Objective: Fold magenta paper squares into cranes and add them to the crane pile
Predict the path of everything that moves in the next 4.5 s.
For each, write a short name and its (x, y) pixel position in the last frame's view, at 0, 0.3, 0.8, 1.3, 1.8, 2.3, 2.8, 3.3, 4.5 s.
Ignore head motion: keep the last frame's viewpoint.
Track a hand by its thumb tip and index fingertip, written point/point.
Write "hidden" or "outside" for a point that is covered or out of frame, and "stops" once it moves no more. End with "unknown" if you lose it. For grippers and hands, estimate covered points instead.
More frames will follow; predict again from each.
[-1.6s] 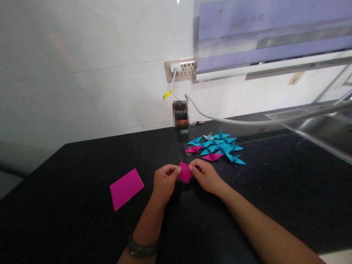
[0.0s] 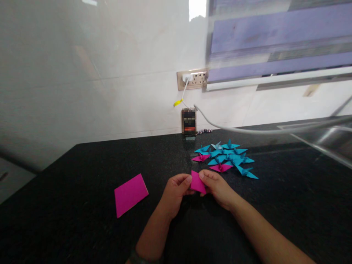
folded magenta paper: (197, 183) (197, 184) (193, 194) (196, 190) (197, 191) (197, 192) (190, 193) stops
left hand: (192, 177)/(197, 182) (196, 181)/(196, 175) (192, 184)/(194, 182) (195, 186)/(197, 187) (194, 185)/(196, 191) (195, 187)/(197, 189) (192, 183)/(194, 184) stops
right hand: (198, 174)/(200, 183) (198, 174)/(200, 183) (194, 188)/(191, 180) (199, 176)/(198, 178) (199, 177)/(198, 180) (200, 178)/(197, 179) (201, 191)/(193, 189) (199, 193)/(191, 191) (197, 189)/(201, 192)

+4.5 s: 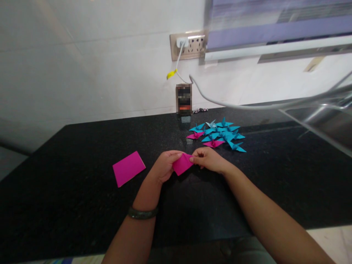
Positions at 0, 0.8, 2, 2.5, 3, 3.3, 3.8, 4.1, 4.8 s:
left hand: (185, 155)/(187, 155) (185, 157)/(186, 157) (185, 158)/(187, 158) (186, 159)/(187, 159) (182, 154)/(182, 155) (183, 153)/(183, 155) (184, 155)/(184, 156) (181, 157)/(180, 158) (180, 160)/(182, 160)
right hand: (189, 160)/(193, 162) (188, 162)/(193, 164) (187, 164)/(193, 166) (187, 166)/(194, 165) (189, 162)/(183, 151) (190, 159)/(183, 155) (191, 163)/(185, 161) (190, 159)/(185, 158) (191, 158)/(189, 158)

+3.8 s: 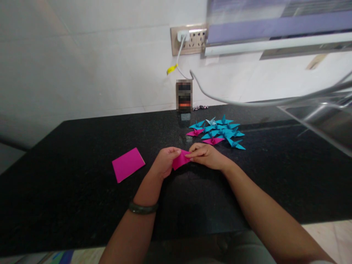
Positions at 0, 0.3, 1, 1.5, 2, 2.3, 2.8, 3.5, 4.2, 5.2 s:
left hand: (183, 152)/(183, 152) (180, 154)/(180, 155) (179, 157)/(181, 157) (179, 157)/(182, 157) (179, 158)/(181, 158) (179, 158)/(181, 158) (179, 158)/(181, 158) (178, 157)/(180, 156) stops
right hand: (190, 160)/(184, 158) (190, 156)/(184, 155) (191, 155)/(188, 155) (189, 162)/(187, 162) (189, 164)/(189, 165) (189, 164)/(187, 165) (189, 165)/(187, 167) (190, 167)/(187, 168) stops

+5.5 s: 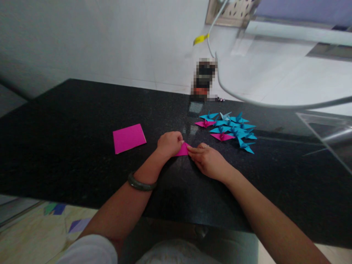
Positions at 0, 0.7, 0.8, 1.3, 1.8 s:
right hand: (193, 159)/(186, 156) (193, 159)/(186, 157) (193, 158)/(186, 158) (196, 152)/(189, 147) (195, 155)/(191, 152)

